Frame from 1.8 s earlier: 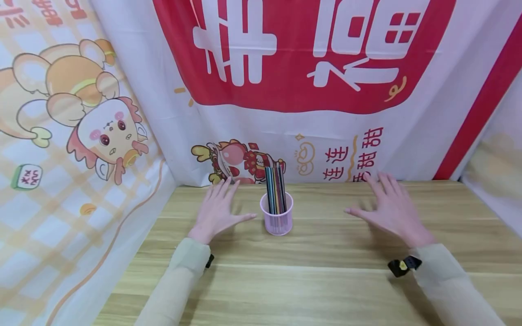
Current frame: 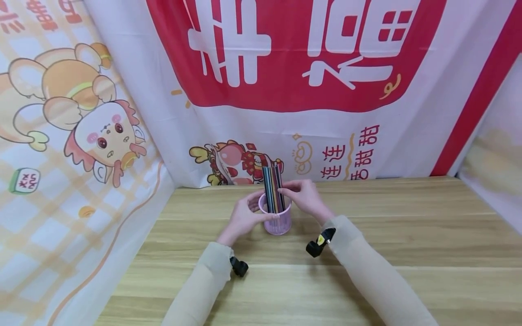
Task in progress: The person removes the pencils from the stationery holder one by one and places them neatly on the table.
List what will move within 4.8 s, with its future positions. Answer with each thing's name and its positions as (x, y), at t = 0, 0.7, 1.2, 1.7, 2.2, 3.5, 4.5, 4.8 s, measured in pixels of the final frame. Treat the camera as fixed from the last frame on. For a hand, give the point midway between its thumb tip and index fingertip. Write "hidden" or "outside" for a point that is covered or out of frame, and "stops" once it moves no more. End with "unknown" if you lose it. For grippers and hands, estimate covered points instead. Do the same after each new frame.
red striped pencil: (280, 187) (282, 186) (282, 185) (285, 180) (302, 158) (308, 162) (303, 211) (302, 216)
right hand: (276, 188) (278, 188) (277, 181) (281, 175) (297, 155) (303, 159) (298, 201) (295, 207)

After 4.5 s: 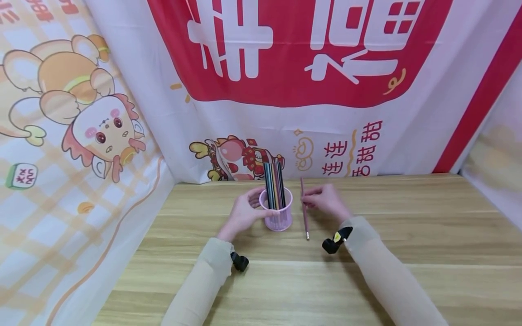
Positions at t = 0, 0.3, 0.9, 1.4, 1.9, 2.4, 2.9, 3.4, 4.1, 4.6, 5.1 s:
red striped pencil: (304, 208) (303, 213) (301, 218) (294, 217) stops
black and yellow striped pencil: hidden hidden hidden hidden hidden (282, 184) (282, 185) (282, 185) (284, 182) (293, 169) (303, 163)
right hand: (299, 198) (296, 204) (295, 207) (296, 203) (290, 180) (280, 181) (278, 182) (277, 184) (279, 181) (288, 164) (300, 155)

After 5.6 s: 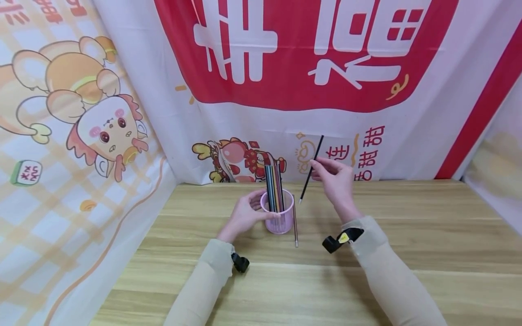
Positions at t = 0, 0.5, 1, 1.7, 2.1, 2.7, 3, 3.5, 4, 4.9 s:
black and yellow striped pencil: (312, 168) (313, 181) (308, 205) (305, 218) stops
right hand: (309, 159) (310, 169) (303, 191) (299, 204) (298, 207) (297, 207) (297, 207) (296, 189) (282, 186) (274, 187)

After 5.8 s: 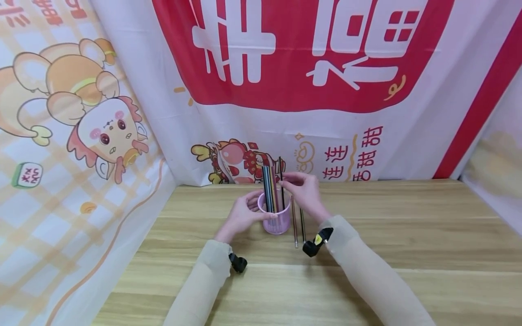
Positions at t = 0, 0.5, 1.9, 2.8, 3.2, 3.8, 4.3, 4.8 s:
black pencil: (281, 184) (286, 175) (315, 194) (311, 220) stops
right hand: (277, 179) (283, 169) (313, 182) (305, 207) (305, 208) (304, 199) (287, 190) (274, 189)

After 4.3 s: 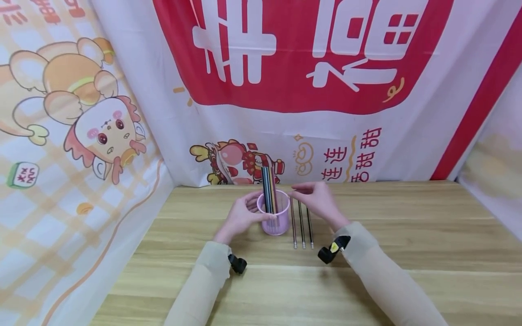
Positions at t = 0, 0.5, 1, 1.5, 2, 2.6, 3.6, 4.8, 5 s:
dark red pencil: hidden (275, 191) (275, 190) (278, 187) (284, 174) (316, 156) (319, 185) (317, 223) (317, 224)
right hand: (286, 190) (273, 189) (270, 189) (273, 181) (281, 167) (313, 149) (316, 175) (311, 208) (310, 209)

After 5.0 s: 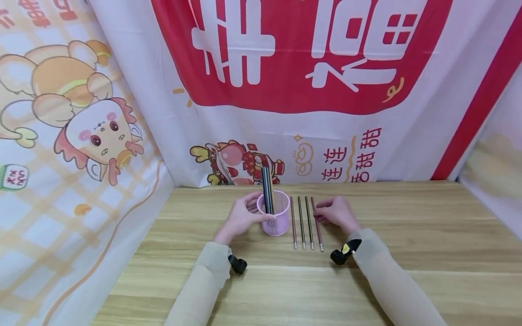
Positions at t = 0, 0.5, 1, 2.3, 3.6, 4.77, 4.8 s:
yellow pencil: hidden hidden hidden (274, 191) (281, 186) (328, 171) (328, 171)
right hand: (311, 209) (311, 209) (311, 209) (274, 188) (277, 177) (327, 162) (327, 162)

